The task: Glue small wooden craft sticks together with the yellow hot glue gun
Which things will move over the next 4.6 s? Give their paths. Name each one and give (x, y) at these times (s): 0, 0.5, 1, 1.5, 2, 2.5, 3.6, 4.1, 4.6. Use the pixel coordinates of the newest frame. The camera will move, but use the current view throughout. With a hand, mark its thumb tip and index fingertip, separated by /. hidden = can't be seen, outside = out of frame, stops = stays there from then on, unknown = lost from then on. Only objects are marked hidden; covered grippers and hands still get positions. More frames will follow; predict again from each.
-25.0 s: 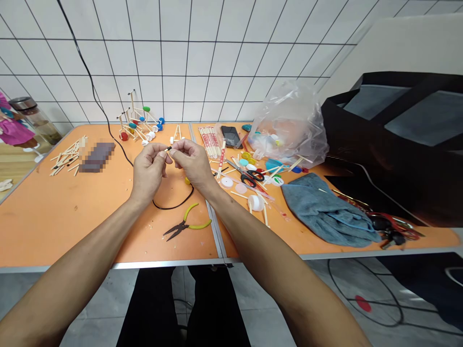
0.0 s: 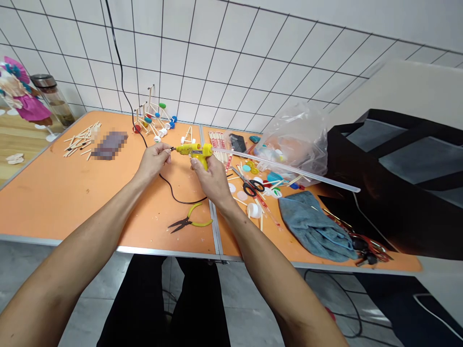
yellow hot glue gun: (197, 151) (197, 151) (197, 152) (198, 151) (198, 152) (196, 152) (201, 162) (196, 166) (200, 172)
left hand: (169, 151)/(171, 153) (169, 151)/(171, 153) (170, 152)/(171, 153) (169, 152)/(170, 153) (169, 152)/(170, 153) (170, 152)/(170, 153) (170, 151)/(171, 153) (175, 152)/(176, 153) (181, 153)/(179, 154)
right hand: (189, 156)/(190, 160) (189, 156)/(192, 162) (189, 155)/(191, 161) (190, 155)/(193, 162) (191, 155)/(193, 161) (188, 155)/(191, 161) (195, 162)/(198, 159) (198, 174)/(202, 169) (187, 155)/(182, 149)

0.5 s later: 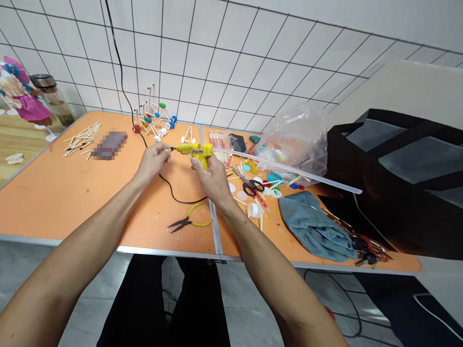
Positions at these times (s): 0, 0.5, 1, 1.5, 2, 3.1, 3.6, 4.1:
yellow hot glue gun: (197, 151) (197, 152) (198, 151) (198, 151) (197, 152) (201, 162) (196, 166) (201, 172)
left hand: (169, 151)/(171, 153) (170, 152)/(171, 153) (169, 152)/(170, 153) (170, 152)/(170, 153) (170, 152)/(170, 153) (170, 150)/(171, 152) (175, 151)/(176, 153) (181, 153)/(179, 154)
right hand: (189, 156)/(192, 162) (189, 155)/(191, 161) (190, 155)/(193, 162) (191, 155)/(193, 161) (188, 155)/(191, 161) (195, 162)/(198, 159) (198, 174)/(202, 169) (187, 155)/(183, 149)

